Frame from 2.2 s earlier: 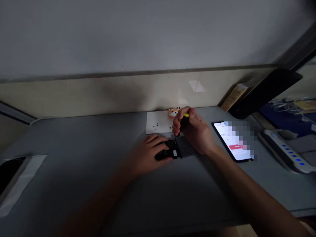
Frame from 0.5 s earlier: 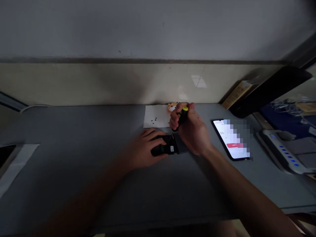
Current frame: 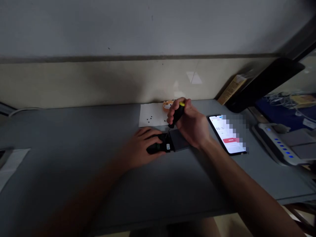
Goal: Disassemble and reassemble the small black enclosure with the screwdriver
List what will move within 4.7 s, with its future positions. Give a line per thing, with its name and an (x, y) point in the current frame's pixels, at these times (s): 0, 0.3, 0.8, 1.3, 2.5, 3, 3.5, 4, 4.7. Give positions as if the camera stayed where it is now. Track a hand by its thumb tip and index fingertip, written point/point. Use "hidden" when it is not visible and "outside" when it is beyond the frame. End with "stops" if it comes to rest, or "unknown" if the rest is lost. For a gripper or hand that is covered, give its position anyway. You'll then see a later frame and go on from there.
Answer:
right hand: (188, 88)/(178, 108) (192, 88)/(181, 109) (190, 89)/(182, 109) (187, 87)/(182, 107) (184, 91)/(181, 109) (184, 92)/(180, 108) (180, 98)/(180, 109) (184, 98)/(179, 118) (185, 103)/(182, 123)

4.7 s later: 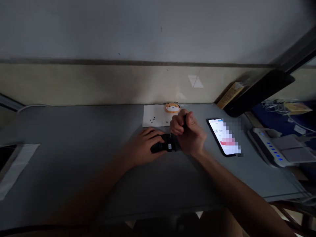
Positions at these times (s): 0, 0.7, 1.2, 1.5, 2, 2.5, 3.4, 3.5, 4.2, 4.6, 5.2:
black and yellow screwdriver: (183, 122) (182, 123) (183, 123) (183, 126) (183, 123) (185, 124) (183, 126) (183, 126) (182, 126) (179, 117) (178, 117)
left hand: (165, 149)/(164, 145) (165, 150)/(167, 138) (164, 149)/(168, 138) (165, 149)/(167, 139) (164, 149)/(166, 141) (164, 150)/(167, 140) (165, 149)/(165, 143) (165, 149)/(165, 144) (165, 148)/(164, 146) (164, 148)/(163, 146) (164, 148)/(165, 144)
right hand: (189, 110)/(185, 126) (186, 113)/(181, 128) (185, 111)/(181, 127) (185, 113)/(180, 129) (185, 111)/(182, 127) (188, 110)/(184, 126) (185, 113)/(182, 130) (183, 114)/(180, 131) (182, 114)/(179, 129) (182, 108)/(177, 115) (187, 102)/(179, 114)

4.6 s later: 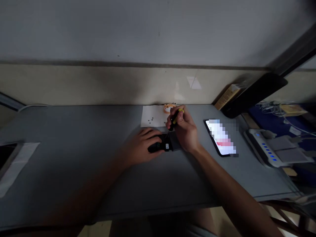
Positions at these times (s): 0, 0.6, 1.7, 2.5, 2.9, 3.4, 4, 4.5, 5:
black and yellow screwdriver: (175, 118) (174, 118) (177, 117) (175, 124) (173, 125) (176, 123) stops
left hand: (162, 148)/(161, 146) (162, 148)/(162, 144) (162, 149)/(160, 146) (163, 149)/(161, 145) (163, 150)/(165, 135) (163, 150)/(165, 135) (163, 149)/(164, 140) (163, 149)/(163, 142) (163, 150)/(163, 143)
right hand: (177, 109)/(174, 116) (182, 104)/(175, 115) (187, 101)/(175, 113) (182, 112)/(174, 121) (180, 112)/(175, 121) (184, 109)/(177, 120) (186, 109)/(177, 119) (185, 109)/(176, 119) (183, 111)/(176, 121)

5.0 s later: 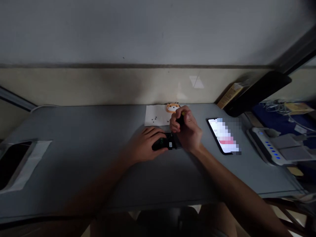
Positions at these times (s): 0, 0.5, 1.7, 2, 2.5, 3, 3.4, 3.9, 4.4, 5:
right hand: (186, 109)/(179, 119) (187, 108)/(180, 119) (186, 110)/(179, 121) (185, 111)/(178, 122) (184, 113)/(177, 123) (183, 114)/(176, 124) (183, 114)/(176, 124) (184, 114)/(176, 124) (185, 114)/(177, 123) (183, 115)/(175, 125)

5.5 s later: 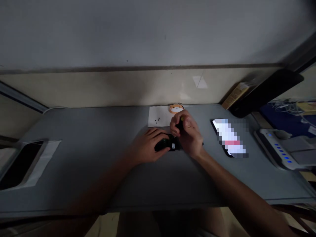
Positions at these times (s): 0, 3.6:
black and yellow screwdriver: (180, 126) (214, 134)
right hand: (185, 115)/(178, 125) (227, 126)/(213, 128)

